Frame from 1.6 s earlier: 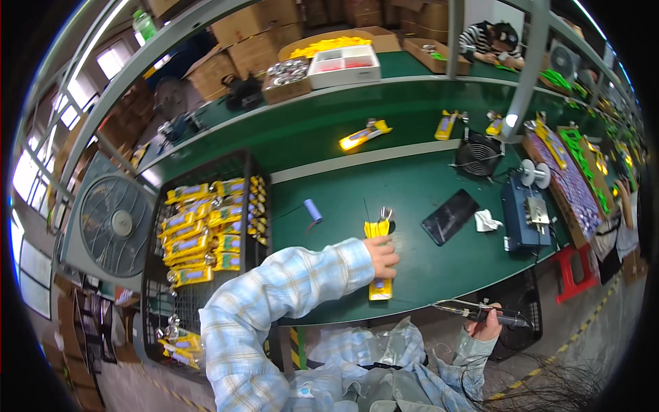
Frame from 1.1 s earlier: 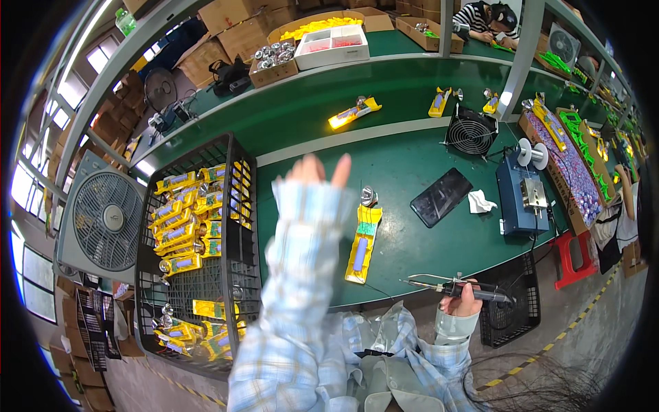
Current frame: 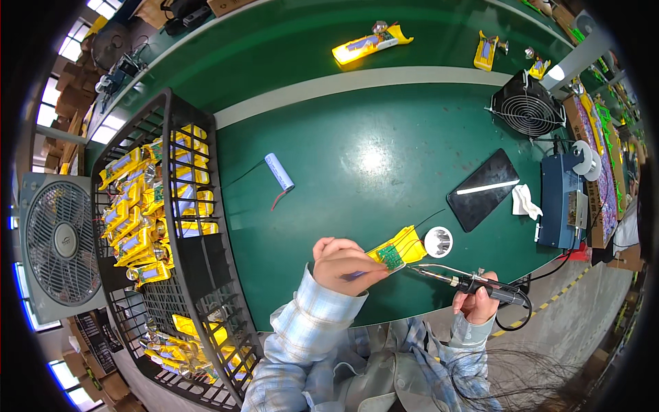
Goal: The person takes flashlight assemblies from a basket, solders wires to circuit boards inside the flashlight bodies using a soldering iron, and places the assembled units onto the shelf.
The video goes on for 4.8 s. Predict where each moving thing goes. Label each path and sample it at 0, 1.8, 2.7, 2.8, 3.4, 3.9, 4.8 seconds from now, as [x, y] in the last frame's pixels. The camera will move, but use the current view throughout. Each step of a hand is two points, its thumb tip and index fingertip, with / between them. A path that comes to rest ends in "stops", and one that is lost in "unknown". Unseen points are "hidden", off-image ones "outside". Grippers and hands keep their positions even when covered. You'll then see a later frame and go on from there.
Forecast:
soldering iron with solder feed tube: [478, 285] [463, 288] [486, 302] [486, 302] [484, 301] [483, 303] [476, 290]
left hand: [382, 274]/[379, 270] [376, 268]/[377, 267] [352, 297]/[361, 291] [347, 299]/[358, 294] [331, 322]/[327, 310] [336, 310]/[338, 305] [359, 276]/[366, 270]
right hand: [483, 288]/[478, 281] [450, 284]/[459, 280] [488, 300]/[487, 296] [488, 300]/[486, 296] [490, 299]/[487, 294] [490, 301]/[486, 296] [482, 286]/[478, 285]

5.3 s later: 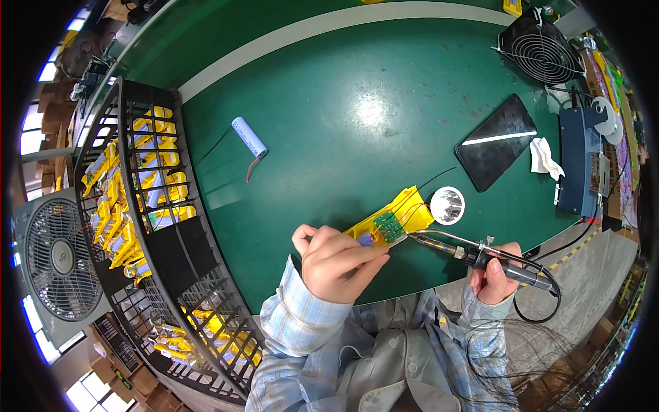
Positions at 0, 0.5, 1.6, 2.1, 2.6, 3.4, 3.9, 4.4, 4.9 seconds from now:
soldering iron with solder feed tube: [488, 263] [485, 262] [481, 266] [477, 270] [503, 272] [509, 275] [473, 261] [467, 256] [466, 252]
yellow flashlight assembly: [379, 230] [380, 229] [380, 228] [380, 226] [381, 220] [301, 5] outside stops
left hand: [377, 260]/[377, 254] [375, 245]/[379, 246] [378, 246]/[380, 241] [377, 240]/[377, 243] [376, 243]/[373, 241] [297, 20]/[281, 3] [37, 267]/[35, 246] [170, 287]/[164, 267] [167, 305]/[147, 286]
right hand: [495, 259]/[493, 253] [491, 258]/[491, 252] [473, 261]/[478, 255] [452, 260]/[468, 254] [508, 267]/[507, 260] [507, 267]/[508, 266] [477, 260]/[476, 256] [473, 255]/[474, 250] [479, 252]/[477, 244]

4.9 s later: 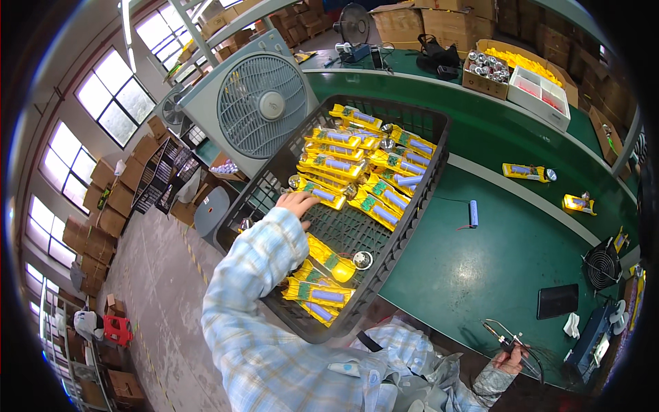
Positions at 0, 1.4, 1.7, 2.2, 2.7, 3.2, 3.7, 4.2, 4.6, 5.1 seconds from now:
soldering iron with solder feed tube: [512, 347] [521, 380] [523, 389] [520, 377] [523, 364] [526, 344] [524, 336] [526, 329] stops
yellow flashlight assembly: [320, 193] [487, 296] [491, 299] [491, 299] [494, 298] [487, 298] stops
left hand: [308, 227]/[320, 202] [471, 301]/[482, 312] [500, 266]/[510, 273] [471, 274]/[477, 270] [487, 307]/[488, 305] [479, 312]/[480, 309] [475, 308]/[477, 303] stops
right hand: [520, 348]/[519, 346] [527, 377]/[525, 375] [528, 386]/[525, 385] [525, 373]/[522, 372] [527, 361]/[524, 363] [529, 340]/[526, 342] [528, 331]/[525, 335] [527, 322]/[524, 328] stops

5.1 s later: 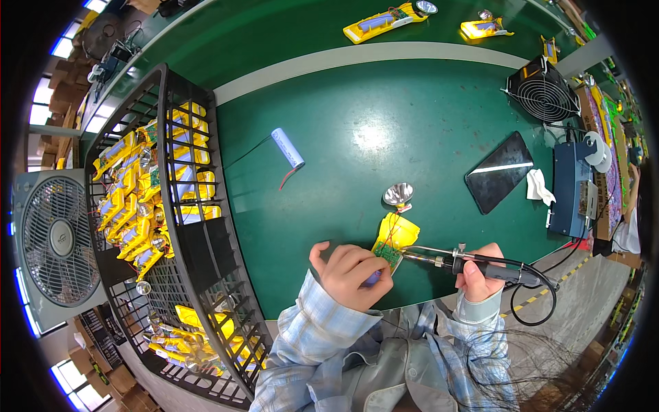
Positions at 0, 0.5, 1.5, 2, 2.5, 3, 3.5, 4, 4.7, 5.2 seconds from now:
right hand: [469, 263]/[472, 260] [468, 263]/[472, 259] [462, 263]/[467, 259] [458, 262]/[464, 261] [452, 266]/[457, 264] [460, 272]/[467, 270] [452, 270]/[458, 268] [450, 272]/[458, 268] [464, 274]/[471, 273] [466, 270]/[473, 271]

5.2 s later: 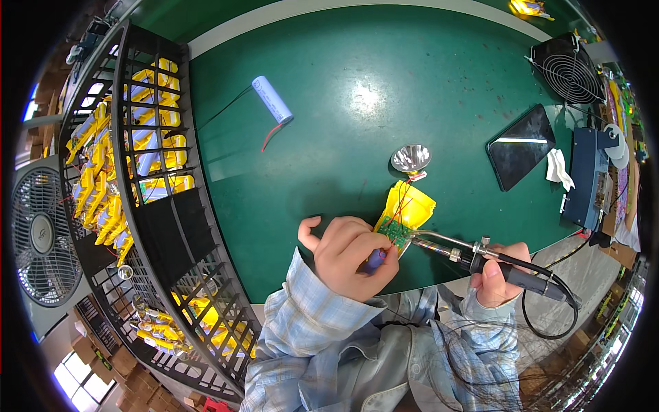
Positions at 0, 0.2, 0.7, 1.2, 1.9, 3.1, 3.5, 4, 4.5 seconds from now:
soldering iron with solder feed tube: [489, 268] [489, 266] [488, 265] [489, 273] [482, 274] [515, 290] [518, 287] [516, 265] [506, 261]
left hand: [387, 251]/[385, 249] [387, 250]/[385, 249] [387, 251]/[385, 249] [387, 251]/[386, 249] [387, 250]/[386, 250] [396, 320]/[375, 318] [388, 290]/[383, 290] [393, 268]/[394, 263] [392, 258]/[394, 259]
right hand: [492, 261]/[495, 260] [491, 261]/[495, 258] [489, 261]/[491, 254] [486, 275]/[494, 261] [470, 275]/[488, 262] [524, 290]/[521, 281] [527, 286]/[523, 279] [525, 262]/[520, 252] [512, 257]/[511, 250]

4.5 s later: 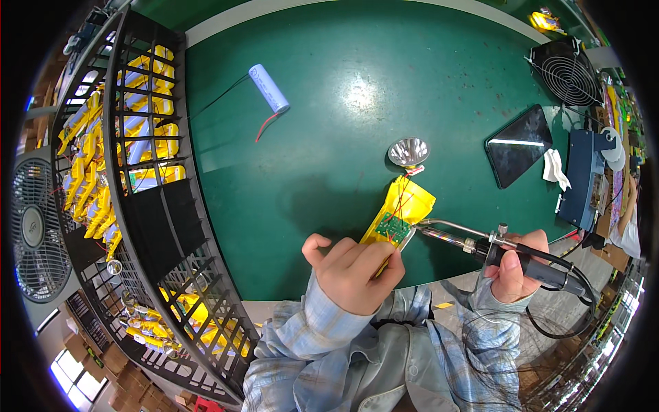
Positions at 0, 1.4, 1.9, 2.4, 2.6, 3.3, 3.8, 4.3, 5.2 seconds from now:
soldering iron with solder feed tube: [505, 257] [486, 266] [510, 267] [490, 260] [490, 260] [479, 277] [509, 272] [527, 268] [517, 270]
yellow flashlight assembly: [390, 232] [392, 232] [391, 231] [391, 231] [391, 231] [391, 230] [391, 229] [405, 167] outside
left hand: [387, 254]/[389, 255] [389, 256]/[388, 260] [387, 253]/[390, 257] [388, 252]/[389, 257] [388, 252]/[388, 257] [387, 253]/[390, 256] [389, 258]/[387, 255] [397, 194]/[385, 161] outside
right hand: [512, 253]/[509, 246] [473, 263]/[487, 252] [511, 264]/[513, 259] [483, 253]/[492, 251] [483, 254]/[492, 253] [464, 272]/[483, 263] [511, 271]/[513, 265] [533, 262]/[531, 261] [511, 257]/[516, 254]

